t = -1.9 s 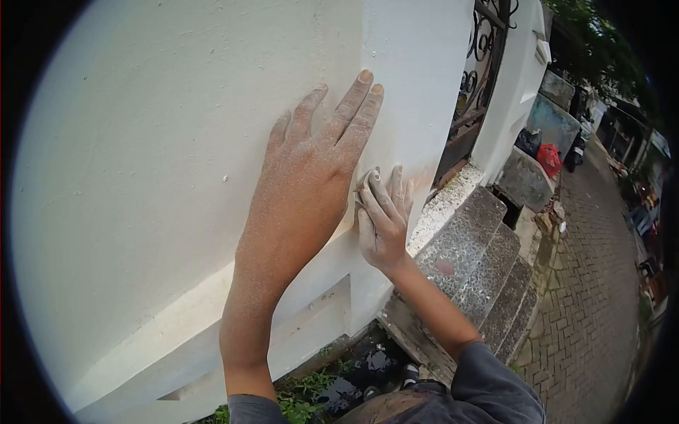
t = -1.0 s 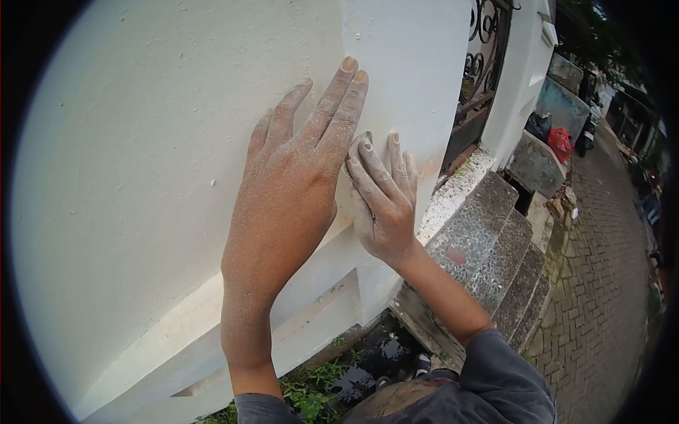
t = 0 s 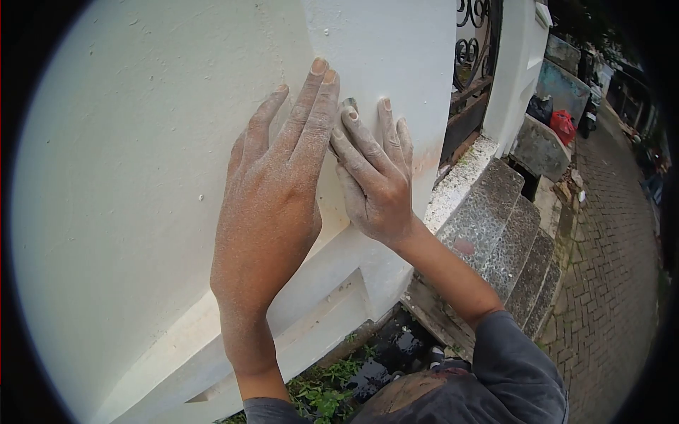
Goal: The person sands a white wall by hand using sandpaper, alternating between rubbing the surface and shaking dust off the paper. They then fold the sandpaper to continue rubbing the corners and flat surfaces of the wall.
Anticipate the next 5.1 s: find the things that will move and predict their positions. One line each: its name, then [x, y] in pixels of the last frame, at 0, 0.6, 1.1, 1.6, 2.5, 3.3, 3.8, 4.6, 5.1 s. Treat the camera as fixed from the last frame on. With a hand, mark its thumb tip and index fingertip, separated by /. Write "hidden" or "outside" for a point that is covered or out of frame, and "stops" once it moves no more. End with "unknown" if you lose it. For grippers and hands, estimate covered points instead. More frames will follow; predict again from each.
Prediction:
dusty folded sandpaper: [345, 113] [347, 160] [347, 131] [351, 210] [338, 123] [364, 124] [367, 185] [459, 138] [410, 90]
left hand: [270, 178]/[327, 82] [269, 183]/[332, 88] [273, 181]/[334, 88] [273, 181]/[333, 89] [283, 180]/[328, 79] [283, 186]/[339, 83] [325, 134]/[339, 64] [391, 129]/[346, 94] [394, 162]/[365, 129]
right hand: [340, 167]/[324, 136] [350, 197]/[341, 173] [341, 174]/[333, 147] [352, 224]/[344, 206] [342, 163]/[331, 126] [363, 161]/[356, 135] [368, 210]/[361, 189] [472, 162]/[466, 144] [417, 110]/[422, 102]

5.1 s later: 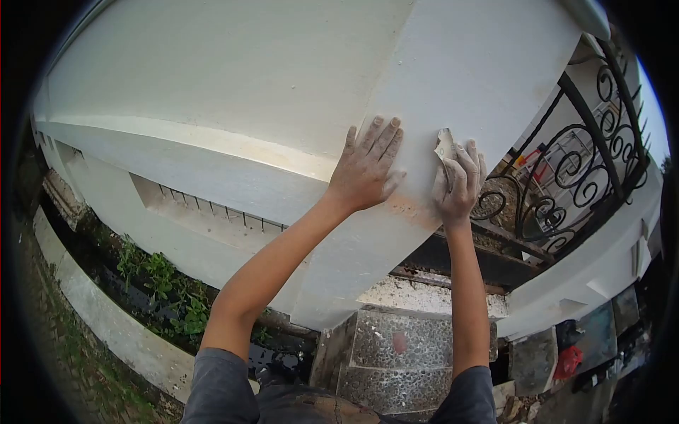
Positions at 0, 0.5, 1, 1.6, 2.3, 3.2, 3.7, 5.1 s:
dusty folded sandpaper: [445, 148] [445, 150] [320, 288] [307, 342] [309, 342] [316, 347] [328, 349] [304, 346]
left hand: [397, 181]/[397, 142] [369, 308]/[376, 292] [315, 314]/[318, 297] [300, 354]/[298, 341] [304, 354]/[287, 326] [314, 356]/[312, 350] [316, 358]/[316, 354] [297, 349]/[297, 345]
right hand: [440, 166]/[444, 160] [443, 166]/[444, 159] [323, 306]/[317, 299] [312, 355]/[337, 317] [322, 357]/[339, 322] [327, 365]/[345, 326] [333, 356]/[338, 338] [309, 371]/[324, 332]

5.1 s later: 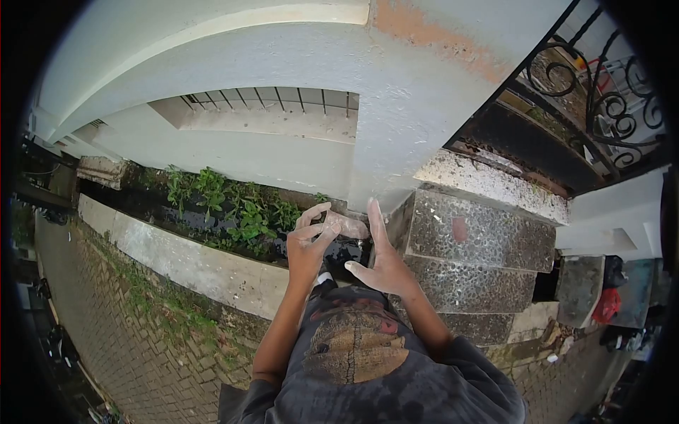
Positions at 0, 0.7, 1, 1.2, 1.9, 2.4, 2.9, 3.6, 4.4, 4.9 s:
dusty folded sandpaper: [346, 226] [366, 244] [368, 233] [369, 235] [389, 207] [438, 28] outside outside [416, 7] [412, 8]
left hand: [336, 230]/[338, 225] [360, 237]/[358, 220] [368, 237]/[372, 229] [369, 238]/[370, 228] [367, 183]/[368, 138] [401, 5]/outside [395, 9]/outside [397, 11]/outside [372, 3]/outside [370, 1]/outside
right hand: [351, 257]/[368, 205] [375, 244]/[368, 230] [379, 235]/[374, 226] [375, 245]/[370, 237] [391, 212]/[385, 199] [453, 40]/[431, 19] outside outside [432, 18]/outside [418, 23]/[398, 5]

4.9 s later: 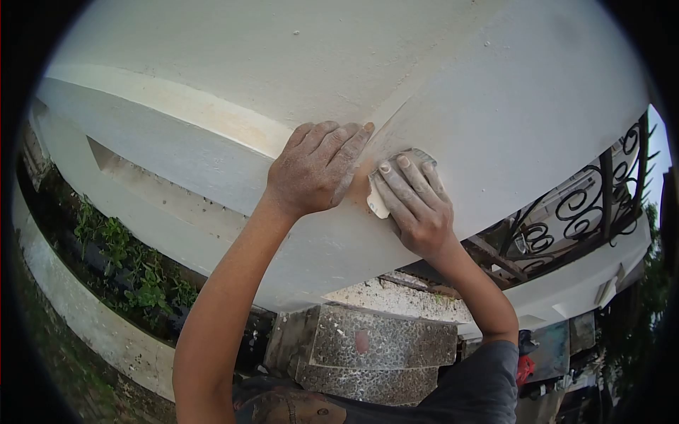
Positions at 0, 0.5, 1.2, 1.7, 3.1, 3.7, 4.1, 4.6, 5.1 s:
dusty folded sandpaper: [390, 185] [424, 156] [422, 156] [391, 181] [389, 169] [406, 156] [375, 190] [421, 166] [417, 171]
right hand: [388, 204]/[378, 179] [417, 175]/[412, 146] [410, 182]/[404, 153] [394, 198]/[383, 174] [388, 187]/[381, 166] [402, 173]/[395, 149] [386, 197]/[380, 184] [399, 190]/[394, 177] [416, 180]/[410, 171]

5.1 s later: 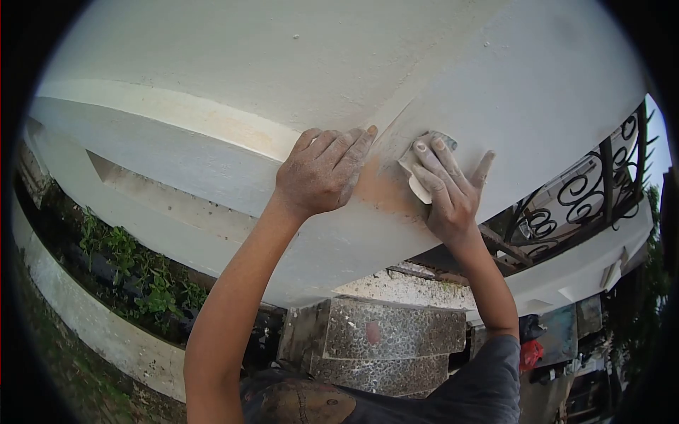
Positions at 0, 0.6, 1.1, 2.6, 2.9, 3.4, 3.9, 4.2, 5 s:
dusty folded sandpaper: [422, 167] [388, 191] [431, 166] [442, 127] [440, 123] [377, 178] [426, 121] [458, 124] [386, 197]
right hand: [422, 176]/[415, 167] [394, 200]/[389, 194] [420, 178]/[419, 169] [414, 158]/[413, 149] [419, 148]/[418, 142] [380, 192]/[373, 187] [405, 153]/[406, 148] [435, 141]/[436, 134] [391, 209]/[387, 203]

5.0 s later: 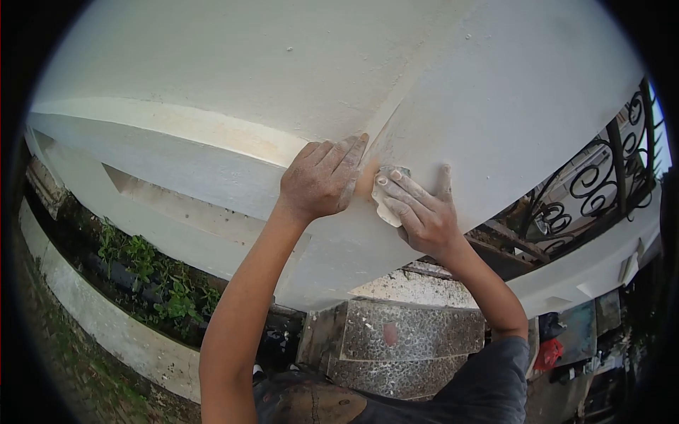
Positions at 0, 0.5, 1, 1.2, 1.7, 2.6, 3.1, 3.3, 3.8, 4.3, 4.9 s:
dusty folded sandpaper: [389, 197] [450, 146] [400, 185] [418, 162] [427, 155] [385, 190] [444, 144] [379, 208] [454, 141] [383, 185] [447, 122]
right hand: [396, 208]/[391, 203] [427, 176]/[422, 171] [407, 194]/[403, 189] [415, 176]/[413, 172] [428, 166]/[424, 164] [399, 198]/[393, 190] [423, 173]/[423, 166] [387, 216]/[380, 210] [428, 165]/[427, 160] [390, 193]/[390, 191] [422, 147]/[417, 142]

